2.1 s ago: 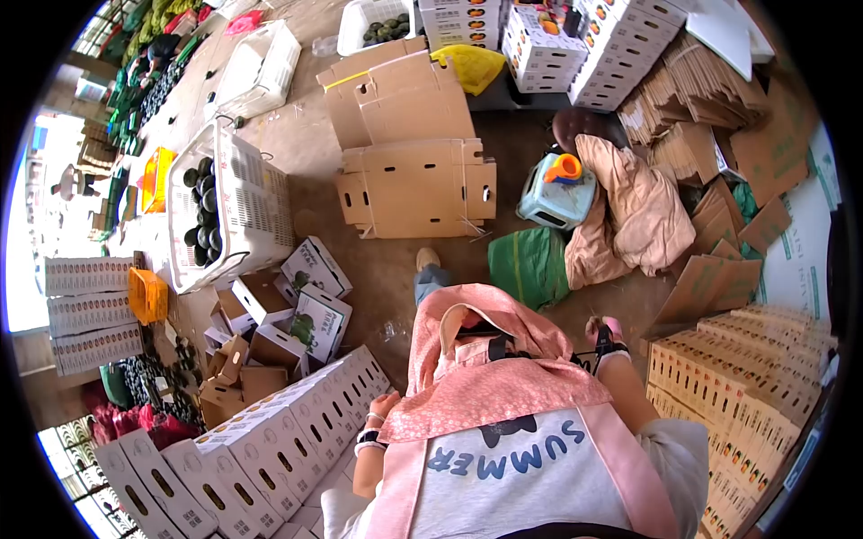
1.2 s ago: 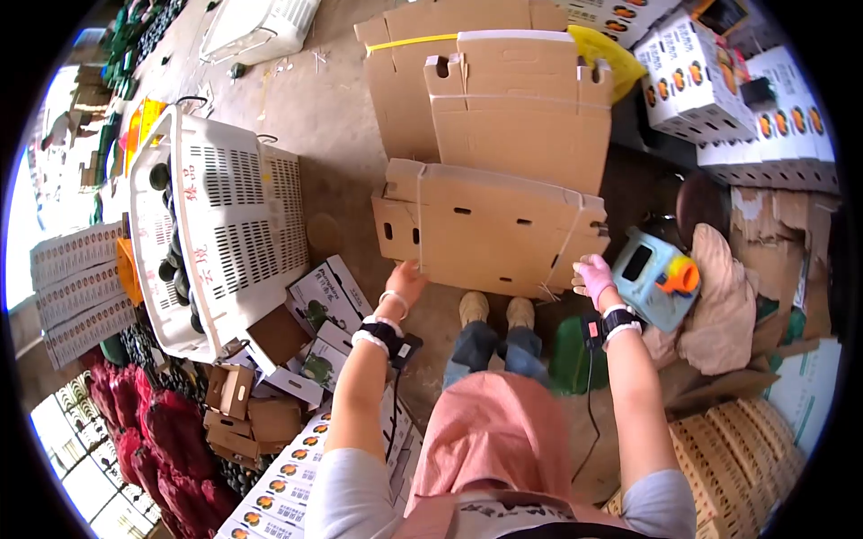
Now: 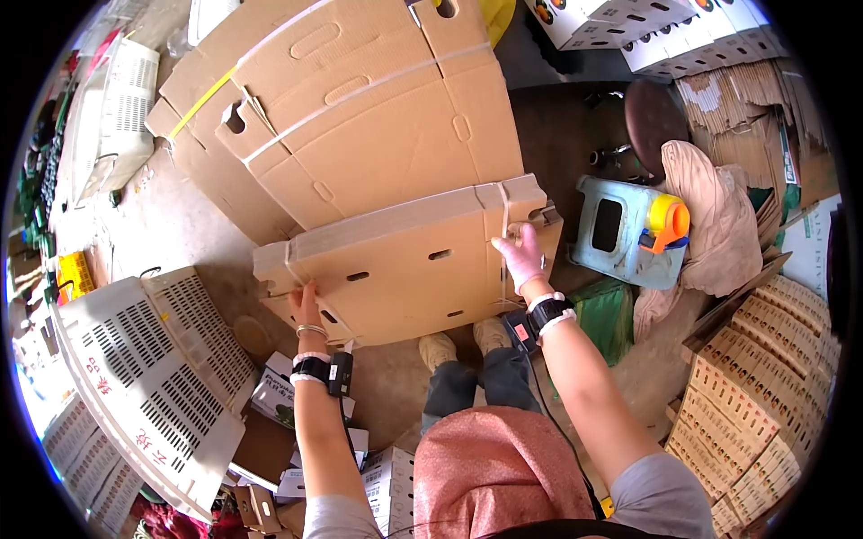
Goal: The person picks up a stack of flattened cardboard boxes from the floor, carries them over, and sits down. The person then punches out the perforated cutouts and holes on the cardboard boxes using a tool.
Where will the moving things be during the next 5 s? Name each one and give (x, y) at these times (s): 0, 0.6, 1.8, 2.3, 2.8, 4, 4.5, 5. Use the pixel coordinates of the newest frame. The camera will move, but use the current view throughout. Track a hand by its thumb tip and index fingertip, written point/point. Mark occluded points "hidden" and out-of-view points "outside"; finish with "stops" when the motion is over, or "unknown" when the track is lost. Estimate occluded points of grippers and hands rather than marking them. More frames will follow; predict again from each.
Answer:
flat cardboard bundle with punched oval holes: (407, 267) (426, 351) (431, 381) (444, 385) (429, 380) (381, 440) (359, 421) (382, 416)
notched flat cardboard bundle with white straps: (371, 115) (371, 115) (371, 115) (380, 181) (369, 199) (504, 406) (509, 358) (526, 256)
left hand: (312, 280)/(307, 290) (303, 404)/(321, 399) (384, 442)/(382, 446) (387, 459)/(380, 454) (369, 447)/(376, 451) (486, 489)/(473, 463) (464, 473)/(452, 444) (545, 474)/(508, 447)
right hand: (494, 241)/(508, 229) (551, 355)/(542, 351) (418, 395)/(421, 344) (385, 131)/(373, 104) (392, 210)/(402, 192) (560, 476)/(560, 443) (572, 453)/(565, 402) (603, 340)/(607, 315)

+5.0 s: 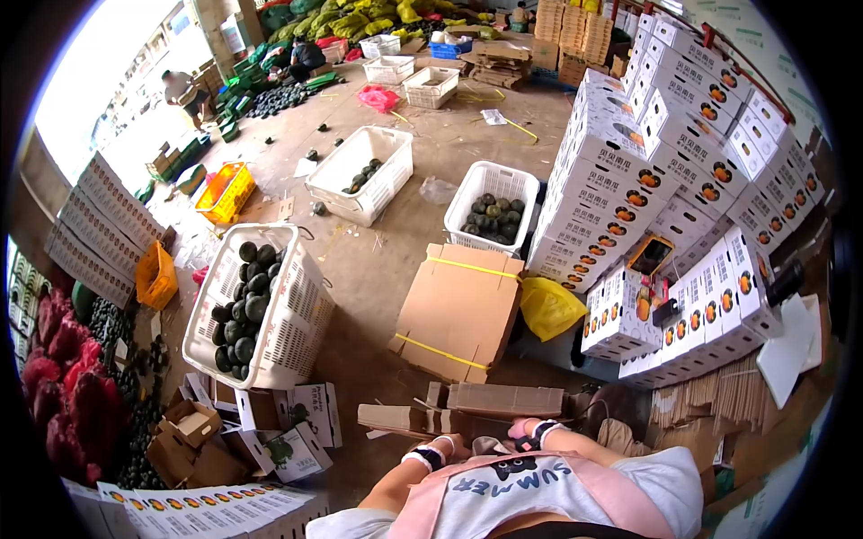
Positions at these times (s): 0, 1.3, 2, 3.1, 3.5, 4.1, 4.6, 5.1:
flat cardboard bundle with punched oval holes: (418, 420) (441, 441) (418, 440) (301, 416) (300, 402) hidden hidden hidden
notched flat cardboard bundle with white straps: (502, 402) (563, 371) (571, 374) (432, 327) (429, 270) (418, 206) (381, 181) (361, 199)
left hand: (470, 456)/(459, 450) (481, 453)/(471, 456) (382, 472)/(384, 475) (299, 393)/(295, 398) (324, 349)/(318, 362) (350, 200)/(355, 205) (365, 193)/(374, 189) (338, 202)/(338, 201)
right hand: (510, 432)/(515, 432) (569, 400)/(570, 403) (579, 392)/(580, 392) (455, 367)/(470, 379) (450, 304)/(463, 317) (404, 230)/(417, 240) (366, 199)/(366, 203) (428, 234)/(429, 236)

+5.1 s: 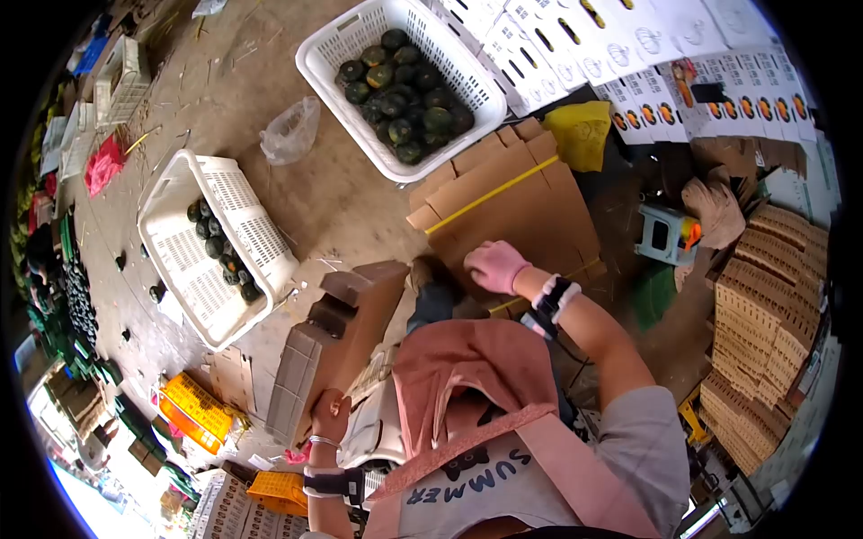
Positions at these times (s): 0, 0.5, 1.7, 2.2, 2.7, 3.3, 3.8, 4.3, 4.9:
notched flat cardboard bundle with white straps: (334, 348) (335, 354) (345, 362) (375, 334) (391, 329) (345, 346) (319, 342) (181, 317) (108, 195)
flat cardboard bundle with yellow straps: (510, 222) (506, 220) (630, 330) (668, 215) (638, 139) (616, 138) (602, 143) (602, 143) hidden
left hand: (348, 399)/(343, 396) (357, 407)/(348, 413) (366, 369)/(361, 372) (416, 351)/(401, 357) (435, 332)/(422, 341) (380, 356)/(373, 365) (347, 358)/(342, 361) (215, 361)/(217, 366) (62, 248)/(73, 210)
right hand: (474, 275)/(472, 268) (487, 213)/(482, 205) (598, 416)/(604, 398) (655, 312)/(659, 299) (682, 177)/(685, 175) (652, 183)/(659, 162) (627, 249)/(632, 251) (615, 183)/(616, 176) (230, 26)/(223, 61)

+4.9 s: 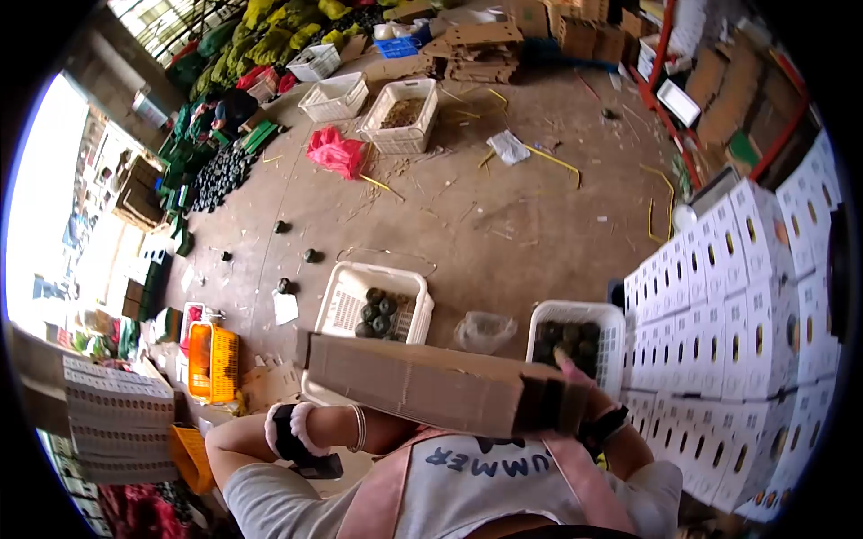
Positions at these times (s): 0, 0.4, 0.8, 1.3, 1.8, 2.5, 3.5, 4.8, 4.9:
notched flat cardboard bundle with white straps: (438, 384) (442, 234) (386, 158) (349, 132) (313, 113) (269, 114) (283, 45) (333, 85) (336, 92)
white basket of brown cardboard scraps: (401, 115) (401, 115) (401, 115) (401, 115) (401, 115) (404, 108) (397, 96) stops
left hand: (431, 432)/(446, 415) (422, 253)/(438, 244) (381, 159)/(393, 158) (365, 114)/(370, 121) (329, 106)/(333, 113) (276, 113)/(274, 114) (274, 45)/(273, 47) (311, 91)/(309, 94) (315, 100)/(312, 102)
right hand: (556, 354)/(535, 364) (528, 269)/(521, 249) (470, 134)/(460, 151) (384, 118)/(384, 127) (333, 94)/(334, 104) (386, 55)/(387, 60) (345, 81)/(347, 93) (359, 73)/(364, 77) (360, 78)/(363, 82)

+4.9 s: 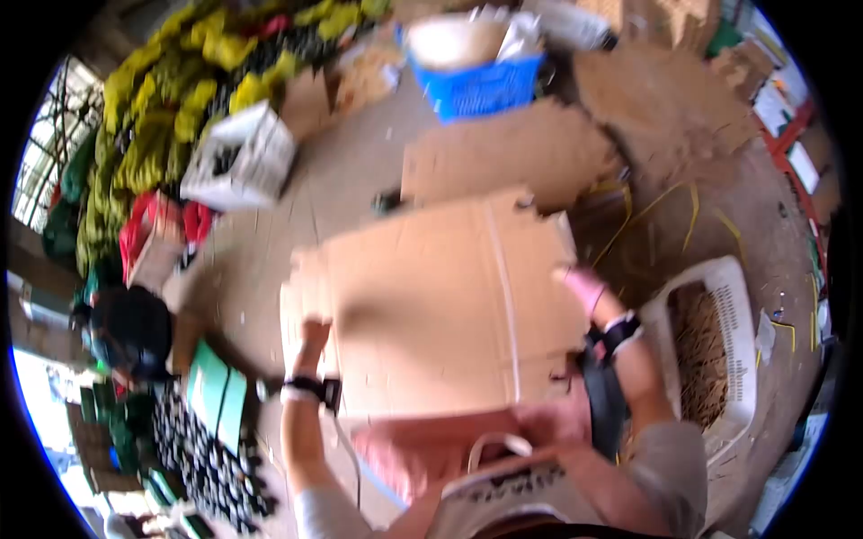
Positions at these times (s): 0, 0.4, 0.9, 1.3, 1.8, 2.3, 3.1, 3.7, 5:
notched flat cardboard bundle with white straps: (429, 307) (418, 324) (389, 348) (360, 368) (380, 354) (373, 343) (365, 346) (375, 349) (374, 350)
orange-handled punching tool: hidden hidden hidden hidden hidden hidden hidden (645, 244) (508, 379)
left hand: (333, 323)/(322, 326) (334, 340)/(326, 347) (293, 347)/(281, 364) (275, 345)/(258, 361) (280, 345)/(272, 356) (282, 346)/(271, 354) (280, 344)/(272, 350) (316, 361)/(281, 354) (341, 413)/(349, 407)
right hand: (557, 269)/(552, 272) (558, 270)/(547, 279) (492, 349)/(491, 345) (513, 313)/(500, 324) (498, 297)/(493, 291) (477, 274)/(483, 276) (493, 259)/(493, 254) (685, 326)/(683, 316) (498, 349)/(506, 367)

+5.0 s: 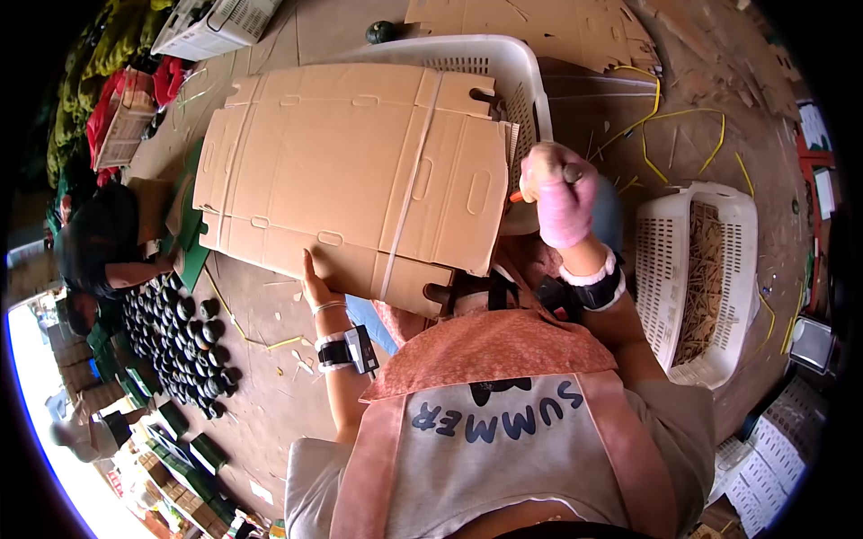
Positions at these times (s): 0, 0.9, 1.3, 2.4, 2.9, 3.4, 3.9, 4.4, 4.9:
notched flat cardboard bundle with white straps: (351, 175) (352, 173) (351, 171) (349, 189) (334, 193) (330, 183) (330, 176) (316, 190) (335, 165)
orange-handled punching tool: (537, 191) (530, 189) (532, 194) (387, 291) (389, 327) (398, 327) (417, 307) (447, 154) (556, 167)
left hand: (304, 250)/(314, 245) (310, 248)/(311, 249) (310, 252)/(325, 246) (297, 272)/(331, 257) (311, 242)/(333, 242) (315, 243)/(332, 242) (319, 243)/(334, 240) (313, 245)/(330, 243) (306, 254)/(322, 244)
right hand: (531, 145)/(534, 177) (544, 144)/(539, 175) (502, 168)/(516, 198) (421, 264)/(460, 276) (411, 356)/(426, 339) (416, 352)/(427, 335) (485, 313)/(543, 282) (412, 156)/(436, 177) (531, 181)/(553, 196)

